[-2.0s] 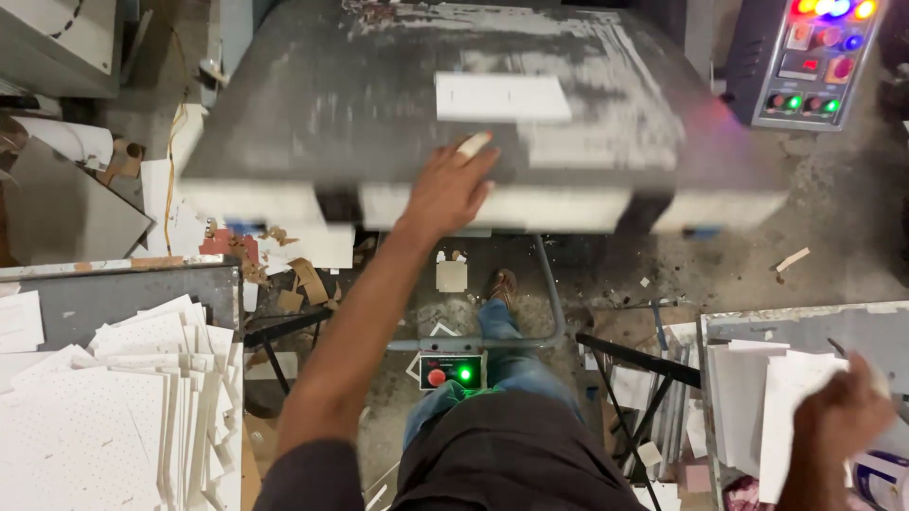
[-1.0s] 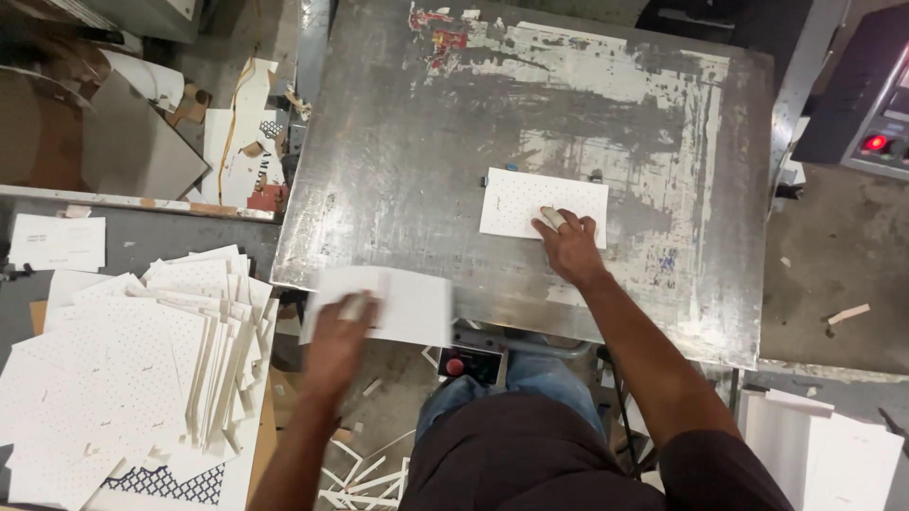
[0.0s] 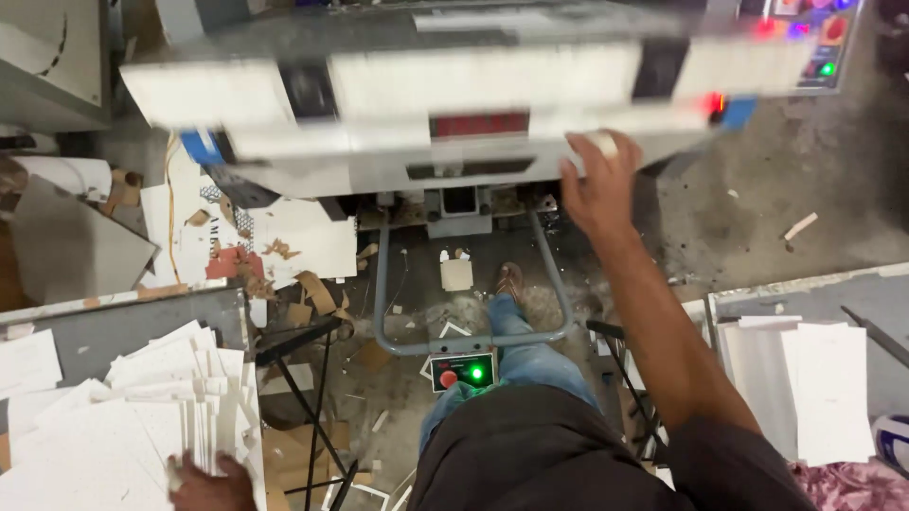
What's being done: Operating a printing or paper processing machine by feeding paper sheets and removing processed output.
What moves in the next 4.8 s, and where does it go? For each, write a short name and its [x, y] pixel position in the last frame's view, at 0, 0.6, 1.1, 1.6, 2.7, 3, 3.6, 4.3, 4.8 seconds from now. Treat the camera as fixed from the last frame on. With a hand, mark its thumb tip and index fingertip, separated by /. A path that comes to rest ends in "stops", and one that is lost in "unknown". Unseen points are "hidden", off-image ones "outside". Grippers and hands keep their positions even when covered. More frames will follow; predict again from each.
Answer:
white dotted paper sheet: hidden hidden hidden [507, 123] [248, 339] [98, 446] hidden hidden hidden
white dotted paper sheet: [832, 392] [842, 406] [848, 396] [879, 314] [493, 200] [492, 204] hidden hidden hidden
white dotted paper sheet: hidden hidden hidden [833, 386] [833, 386] [833, 386] [833, 386] [837, 392] [853, 385]
left hand: [223, 461]/[190, 462] [366, 397]/[355, 373] [374, 368]/[371, 344] [503, 227]/[509, 191] [223, 385]/[225, 359] [129, 491]/[116, 476] unknown
right hand: [564, 165]/[573, 139] [778, 417]/[803, 421] [831, 441]/[839, 454] [882, 367]/[874, 366] [514, 236]/[500, 215] [495, 235]/[501, 195] [541, 186]/[545, 161] [797, 415]/[800, 427] [892, 401]/[895, 391]

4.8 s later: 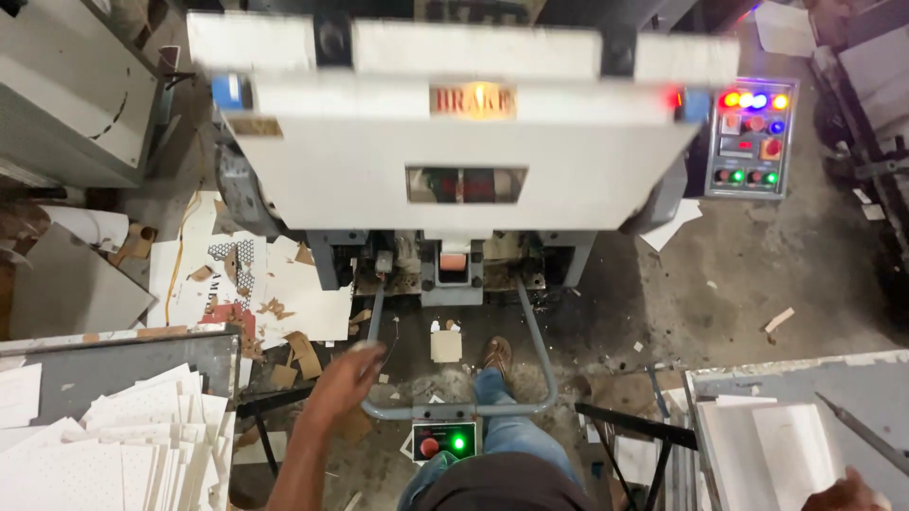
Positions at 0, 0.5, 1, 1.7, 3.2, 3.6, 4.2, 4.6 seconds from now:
white dotted paper sheet: hidden [482, 241] [449, 371] [68, 510] hidden hidden hidden hidden
white dotted paper sheet: [824, 454] [614, 236] [473, 267] [471, 258] hidden hidden [476, 255] [439, 354]
white dotted paper sheet: hidden [789, 430] [789, 430] [789, 430] [809, 462] [807, 460] [572, 245] [468, 259]
left hand: [379, 369]/[384, 347] [492, 293]/[479, 254] [422, 400]/[437, 374] outside [340, 424]/[336, 398] [378, 359]/[383, 336] [485, 316]/[474, 276] [423, 396]/[432, 369]
right hand: [867, 474]/[868, 464] [644, 273]/[636, 257] [494, 302]/[479, 285] [474, 297]/[476, 261] [772, 479]/[789, 484] [783, 486]/[794, 493] [605, 292]/[595, 271] [495, 298]/[478, 281]

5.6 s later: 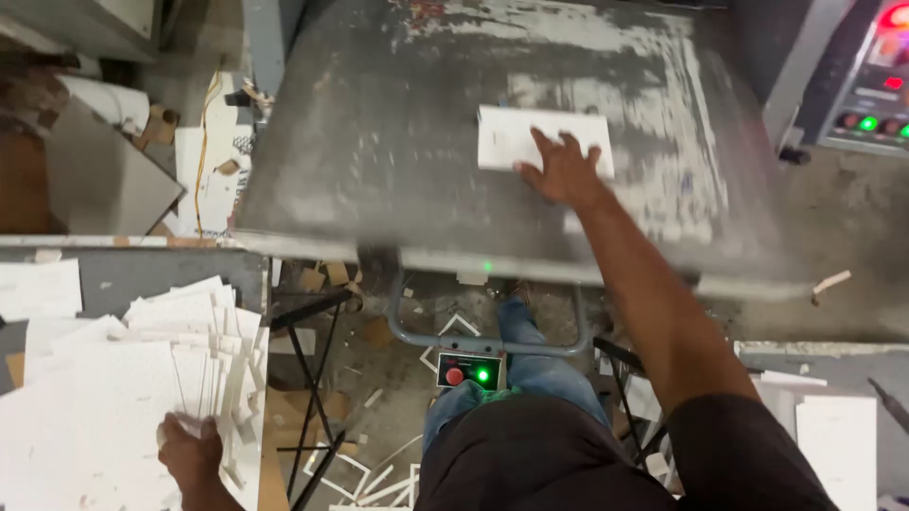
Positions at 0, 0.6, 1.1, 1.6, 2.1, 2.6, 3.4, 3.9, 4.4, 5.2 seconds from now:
white dotted paper sheet: [544, 142] hidden hidden hidden [549, 218] [500, 230] [290, 314] hidden hidden hidden
white dotted paper sheet: [837, 454] [837, 454] [845, 471] [907, 448] [650, 208] [550, 210] [546, 205] hidden hidden hidden
white dotted paper sheet: hidden hidden hidden [845, 450] [845, 450] [845, 450] [845, 450] [845, 450] [856, 466] [844, 459]
left hand: [211, 421]/[171, 415] [305, 374]/[292, 356] [376, 351]/[374, 332] [450, 264]/[462, 245] [542, 286]/[528, 236] [543, 303]/[521, 249] [255, 347]/[259, 333] unknown
right hand: [517, 172]/[538, 132] [728, 354]/[769, 347] [787, 473]/[812, 481] [869, 475]/[868, 472] [656, 249]/[644, 233] [573, 246]/[555, 224] [529, 248]/[539, 206] [583, 219]/[587, 197] [764, 466]/[844, 483] [790, 480]/[796, 489]

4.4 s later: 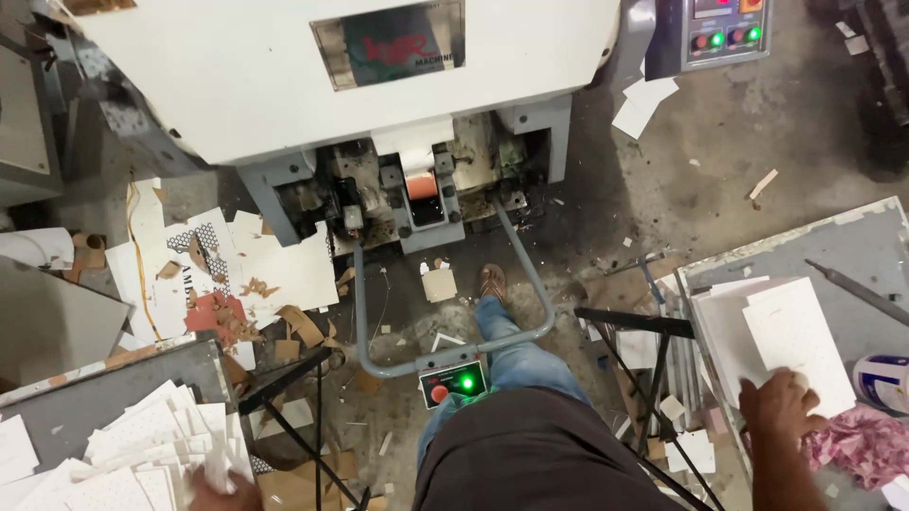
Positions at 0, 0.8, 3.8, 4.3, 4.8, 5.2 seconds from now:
white dotted paper sheet: [801, 349] [789, 347] hidden hidden [427, 223] [432, 326]
white dotted paper sheet: hidden hidden hidden [823, 324] [560, 185] [444, 235]
left hand: [226, 471]/[198, 466] [349, 330]/[346, 304] [341, 416]/[337, 396] [366, 335]/[366, 312] [459, 271]/[433, 231] [440, 363]/[437, 329]
right hand: [733, 379]/[805, 368] [759, 384]/[768, 390] unknown

